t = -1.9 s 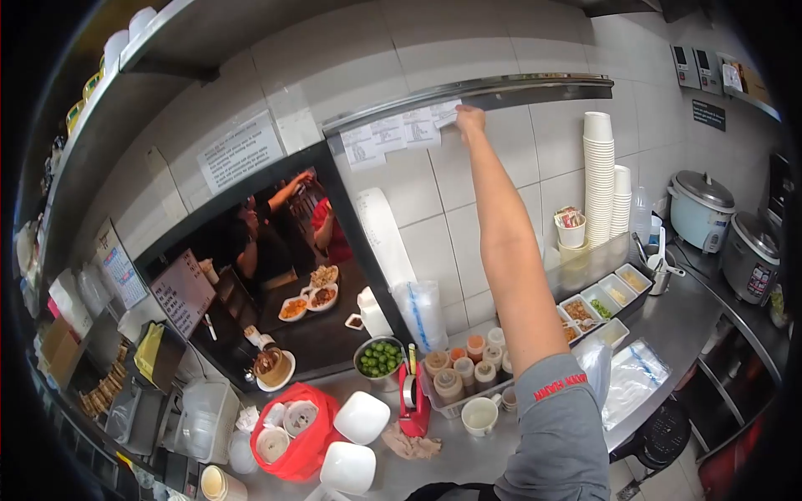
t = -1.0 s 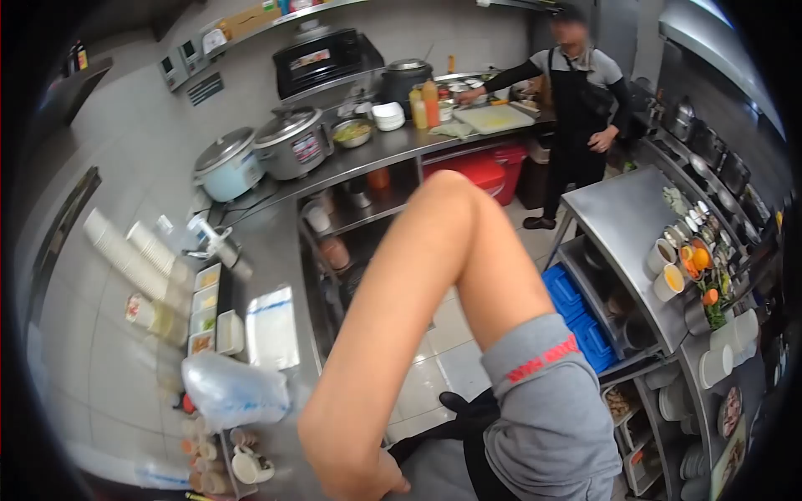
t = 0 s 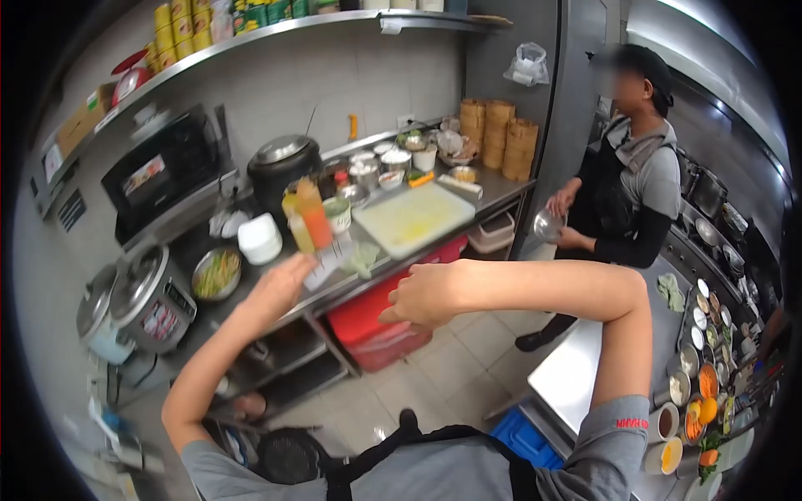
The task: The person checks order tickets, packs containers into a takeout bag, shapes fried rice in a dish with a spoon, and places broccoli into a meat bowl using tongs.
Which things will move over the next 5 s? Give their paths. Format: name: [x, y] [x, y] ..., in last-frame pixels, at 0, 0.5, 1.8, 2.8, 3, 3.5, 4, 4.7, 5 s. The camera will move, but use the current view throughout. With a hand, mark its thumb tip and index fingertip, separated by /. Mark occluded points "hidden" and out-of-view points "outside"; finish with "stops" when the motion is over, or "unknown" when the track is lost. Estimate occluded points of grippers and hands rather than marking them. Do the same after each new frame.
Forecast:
white printed order ticket: [325, 266] [374, 57] [402, 30] hidden hidden hidden hidden hidden hidden
left hand: [296, 282]/[317, 264] [364, 71]/[369, 63] [421, 59]/[412, 44] [403, 468]/[399, 480] [414, 490]/[417, 496] [446, 491]/[453, 482] outside outside outside
right hand: [416, 333]/[389, 319] [430, 103]/[422, 102] [429, 21]/[429, 18] [334, 413]/[325, 422] [297, 480]/[284, 491] outside outside outside outside

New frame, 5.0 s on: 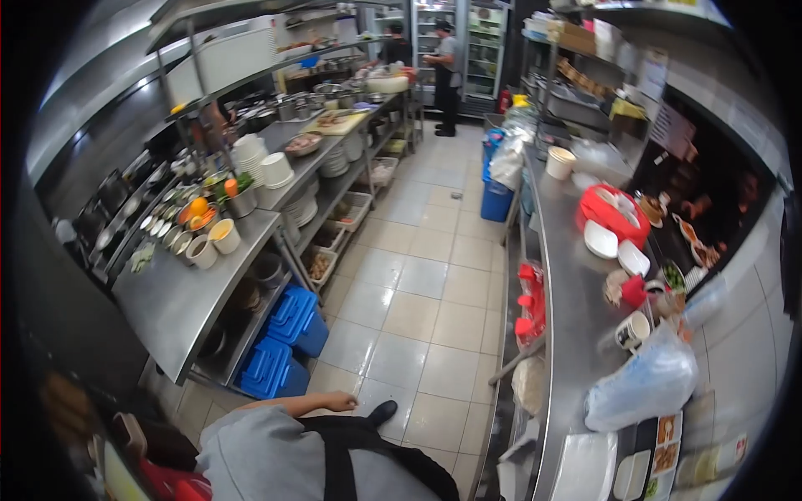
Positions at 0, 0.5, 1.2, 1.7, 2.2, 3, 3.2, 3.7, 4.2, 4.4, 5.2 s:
left hand: [353, 410]/[355, 406] [340, 393]/[355, 382] [169, 252]/[166, 248] [190, 248]/[184, 242] unknown
right hand: [502, 477]/[508, 473] [390, 386]/[390, 381] [327, 357]/[333, 361] [387, 439]/[389, 444] unknown

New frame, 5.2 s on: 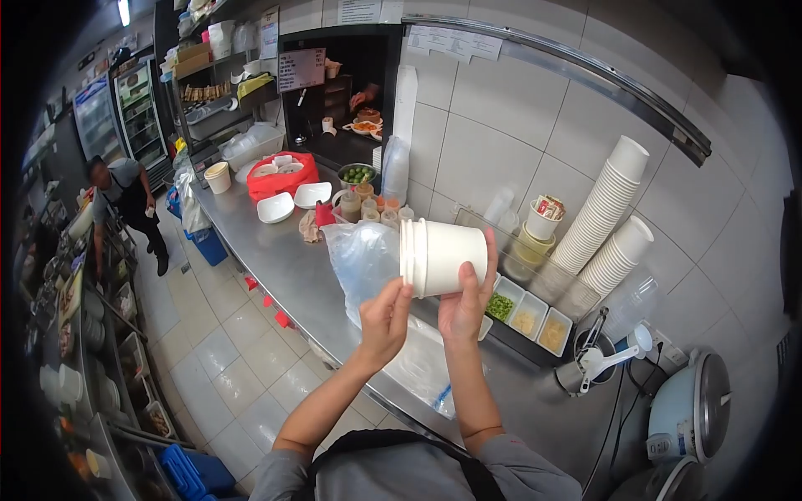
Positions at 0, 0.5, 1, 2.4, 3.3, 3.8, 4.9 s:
small white paper cup: [432, 258] [392, 300] [332, 239] [299, 378] [282, 357] [328, 304] [272, 332]
small white paper cup: [454, 258] [499, 240] [409, 301] [630, 152] stops
large white paper tub: [634, 234] [634, 234] [634, 234] [641, 226] [680, 178] [395, 349] [318, 355]
large white paper tub: hidden hidden hidden [637, 230] [675, 178] [421, 327] [653, 231]
left hand: [406, 289]/[410, 286] [360, 269]/[379, 255] [368, 268]/[379, 263] [298, 391]/[277, 374] [304, 389]/[301, 372] [372, 363]/[371, 356] [278, 356]/[292, 361]
right hand: [470, 265]/[489, 236] [501, 258]/[533, 238] [420, 350]/[476, 277] [646, 227]/[646, 223] [683, 194]/[687, 197] [440, 372]/[452, 371] [657, 234]/[658, 230]

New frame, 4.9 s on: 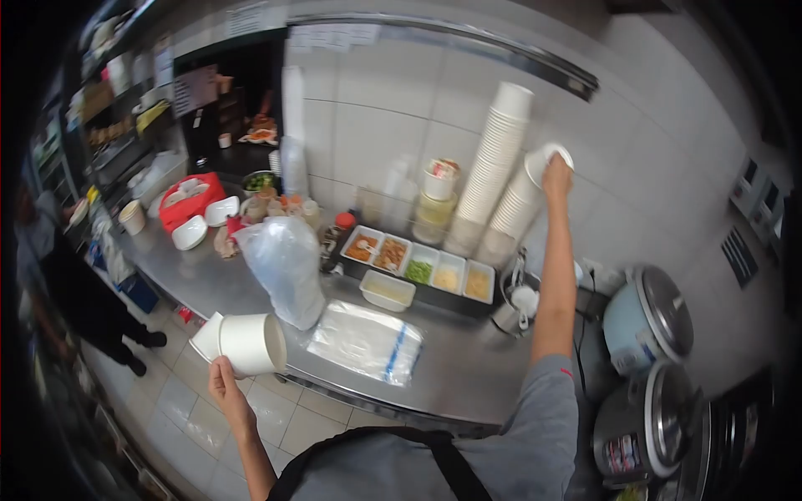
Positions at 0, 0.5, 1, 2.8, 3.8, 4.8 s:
small white paper cup: [209, 338] [186, 394] outside hidden hidden hidden
large white paper tub: [252, 344] [208, 384] outside hidden hidden hidden
large white paper tub: [548, 165] [534, 179] stops
white receipt slip: hidden hidden hidden hidden [131, 107] [126, 129]
left hand: [221, 360]/[234, 362] [201, 404]/[207, 396] outside unknown
right hand: [552, 167]/[553, 163] [496, 163]/[512, 149] [193, 490]/[170, 465] unknown

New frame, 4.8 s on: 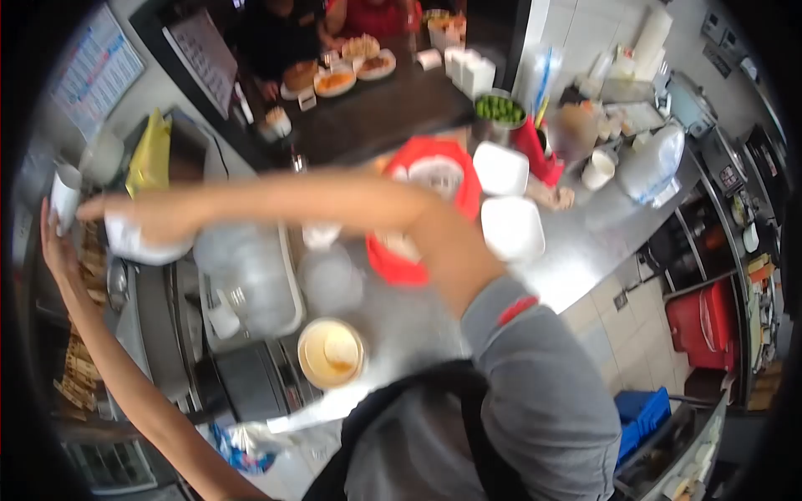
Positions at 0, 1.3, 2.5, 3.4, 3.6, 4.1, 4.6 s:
white receipt slip: [140, 240] [346, 124] hidden hidden hidden hidden hidden
long white order ticket: [65, 194] [70, 259] [232, 304] [483, 209] [537, 146] outside outside
white order ticket with black lines: hidden [63, 252] [204, 297] [332, 224] [447, 149] [558, 145] [583, 131]
left hand: [55, 212]/[52, 200] [61, 283]/[51, 264] [191, 314]/[186, 312] [425, 241]/[339, 214] [496, 169]/[450, 130] [566, 159]/[562, 140] [594, 145]/[584, 138]
right hand: [151, 234]/[107, 219] [348, 126]/[347, 103] [240, 300]/[219, 307] [494, 183]/[472, 208] [540, 118]/[522, 118] outside outside

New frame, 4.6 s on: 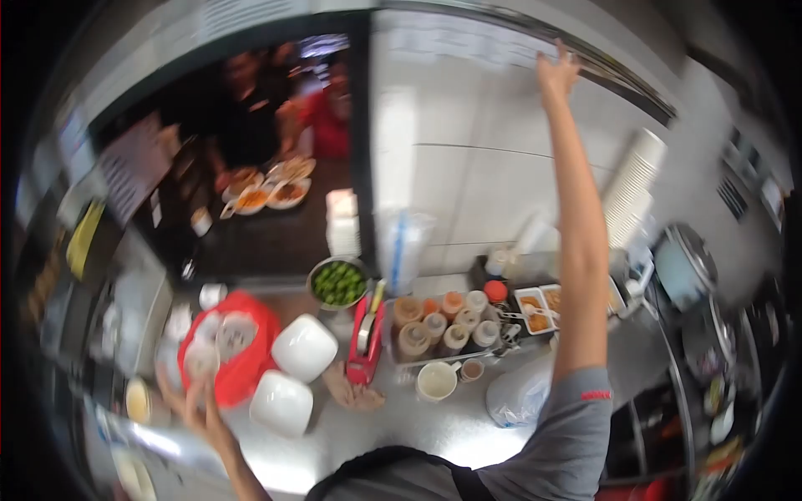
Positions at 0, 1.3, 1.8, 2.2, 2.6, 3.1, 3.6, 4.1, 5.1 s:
white order ticket with black lines: [186, 367] outside hidden hidden hidden hidden hidden hidden hidden
left hand: [209, 385]/[207, 374] outside unknown
right hand: [537, 57]/[549, 44] outside unknown

